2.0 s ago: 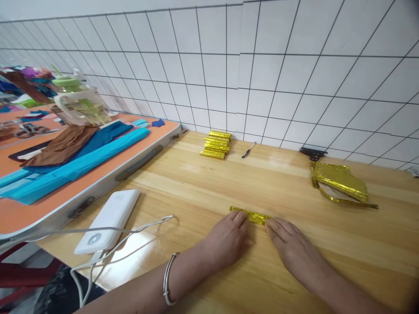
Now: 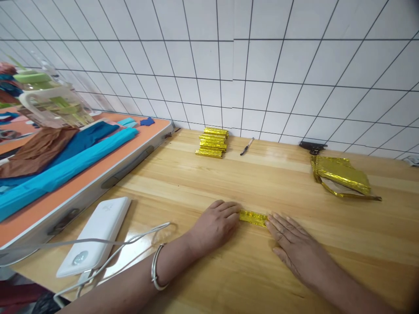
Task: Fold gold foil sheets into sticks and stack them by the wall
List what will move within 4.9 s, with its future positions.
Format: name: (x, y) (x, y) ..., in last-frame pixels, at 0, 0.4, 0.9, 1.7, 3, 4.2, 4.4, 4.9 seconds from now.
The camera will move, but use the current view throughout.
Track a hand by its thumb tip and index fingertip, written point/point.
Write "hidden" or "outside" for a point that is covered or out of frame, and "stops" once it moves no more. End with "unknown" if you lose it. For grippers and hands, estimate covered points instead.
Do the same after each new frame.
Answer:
folded gold foil strip: (251, 218) (250, 217) (249, 215) (251, 216) (251, 215) (255, 215) (255, 207) (251, 196)
left hand: (240, 224)/(247, 217) (260, 253)/(263, 217) (242, 246)/(250, 216) (238, 236)/(246, 216) (242, 233)/(246, 207) (234, 209)/(236, 206) (237, 197)/(238, 201) (231, 190)/(236, 185)
right hand: (277, 245)/(267, 224) (263, 246)/(260, 217) (258, 249)/(252, 219) (269, 243)/(260, 222) (267, 233)/(262, 212) (278, 221)/(271, 212) (277, 207)/(270, 204) (272, 194)/(267, 194)

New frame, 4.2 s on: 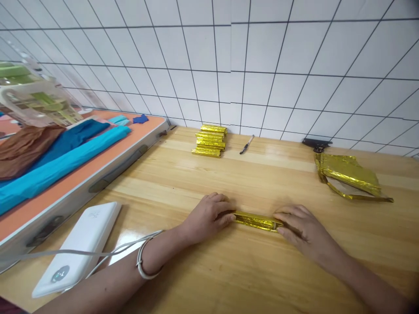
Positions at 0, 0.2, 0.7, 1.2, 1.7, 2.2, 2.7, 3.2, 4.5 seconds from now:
folded gold foil strip: (257, 222) (257, 213) (252, 200) (255, 203) (255, 203) (254, 198) (252, 199) (254, 200) (257, 202)
left hand: (234, 216)/(236, 212) (237, 203)/(238, 206) (230, 194)/(235, 189) (237, 207)/(244, 205) (235, 207)/(242, 207) (236, 205)/(243, 205) (234, 206)/(237, 204) (233, 203)/(233, 202) (235, 201)/(236, 203)
right hand: (282, 229)/(274, 218) (280, 212)/(273, 209) (275, 197)/(269, 197) (276, 198)/(271, 200) (281, 197)/(278, 192) (276, 212)/(270, 210) (274, 210)/(269, 206) (276, 208)/(272, 208) (279, 208)/(278, 213)

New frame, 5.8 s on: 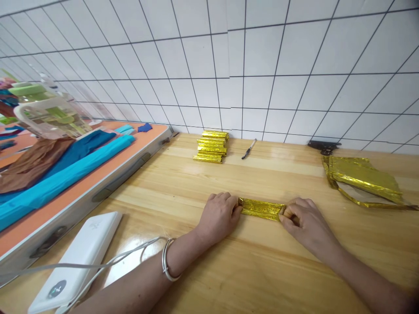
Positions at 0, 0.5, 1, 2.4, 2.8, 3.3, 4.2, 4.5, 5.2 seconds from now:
folded gold foil strip: (261, 209) (262, 209) (261, 209) (260, 208) (261, 210) (261, 211) (261, 210) (260, 211) (255, 234)
left hand: (239, 207)/(236, 209) (244, 218)/(246, 219) (246, 231)/(251, 225) (258, 249)/(262, 220) (252, 249)/(256, 221) (254, 246)/(256, 218) (248, 246)/(252, 221) (249, 246)/(251, 221) (252, 236)/(248, 222)
right hand: (285, 217)/(291, 224) (285, 218)/(291, 224) (284, 217)/(290, 223) (271, 234)/(266, 216) (283, 241)/(277, 221) (289, 247)/(276, 225) (286, 245)/(276, 231) (292, 242)/(278, 229) (260, 298)/(256, 296)

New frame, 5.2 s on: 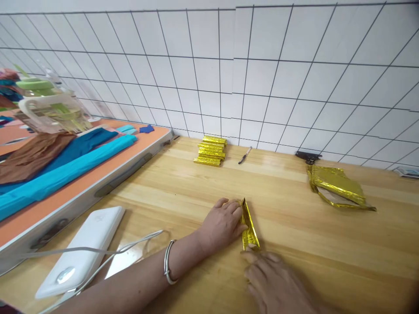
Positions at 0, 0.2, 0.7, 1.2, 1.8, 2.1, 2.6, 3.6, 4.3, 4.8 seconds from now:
folded gold foil strip: (249, 226) (246, 224) (245, 222) (252, 215) stops
left hand: (247, 228)/(243, 217) (248, 241)/(245, 214) (244, 234)/(249, 209) (245, 212)/(248, 214) (230, 226)/(232, 218) (231, 222)/(233, 224) (233, 216)/(233, 223) (231, 215)/(234, 213) (233, 218)/(242, 217) (236, 225)/(239, 225)
right hand: (252, 276)/(249, 276) (237, 287)/(240, 284) (259, 205)/(250, 195) (271, 220)/(262, 213) (273, 222)/(264, 214) (274, 221)/(270, 219) (272, 216)/(271, 221) (269, 213)/(275, 219) (270, 211)/(266, 212) (270, 218)/(264, 217)

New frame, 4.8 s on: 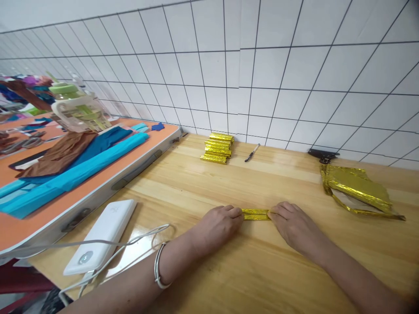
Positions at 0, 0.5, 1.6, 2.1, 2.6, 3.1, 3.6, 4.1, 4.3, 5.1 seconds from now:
folded gold foil strip: (255, 215) (255, 213) (253, 210) (253, 211) (255, 215) (265, 215) (264, 215) (263, 211) (263, 209) (265, 205)
left hand: (239, 225)/(241, 226) (237, 223)/(243, 219) (233, 210)/(238, 211) (238, 210)/(236, 209) (238, 213)/(235, 215) (257, 217)/(255, 219) (258, 215)/(257, 217) (252, 208)/(246, 210) (251, 206)/(246, 207) (247, 199)/(241, 203)
right hand: (276, 221)/(269, 219) (279, 220)/(269, 217) (277, 214)/(270, 211) (274, 210)/(270, 209) (273, 217)/(269, 215) (275, 217)/(272, 220) (275, 216)/(273, 224) (277, 215)/(276, 219) (278, 214)/(279, 219) (285, 211)/(293, 219)

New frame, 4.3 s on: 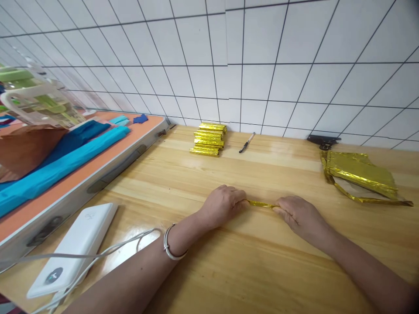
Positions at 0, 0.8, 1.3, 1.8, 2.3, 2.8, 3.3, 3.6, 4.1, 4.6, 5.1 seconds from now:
folded gold foil strip: (261, 204) (263, 199) (264, 213) (260, 210) (263, 205) (266, 219) (263, 219) (262, 212) (261, 200) (262, 196) (256, 203)
left hand: (247, 202)/(242, 203) (242, 194)/(236, 199) (254, 214)/(250, 215) (244, 208)/(242, 210) (240, 208)/(240, 210) (254, 226)/(252, 227) (249, 222)/(249, 222) (241, 211)/(245, 212) (247, 196)/(246, 200) (242, 190)/(242, 191) (240, 182)/(241, 186)
right hand: (278, 208)/(279, 213) (285, 205)/(294, 214) (271, 215)/(277, 222) (276, 216)/(283, 223) (279, 210)/(284, 214) (276, 221)/(278, 233) (271, 223)/(275, 232) (279, 216)/(278, 223) (285, 209)/(278, 211) (284, 208)/(289, 216) (269, 224)/(285, 236)

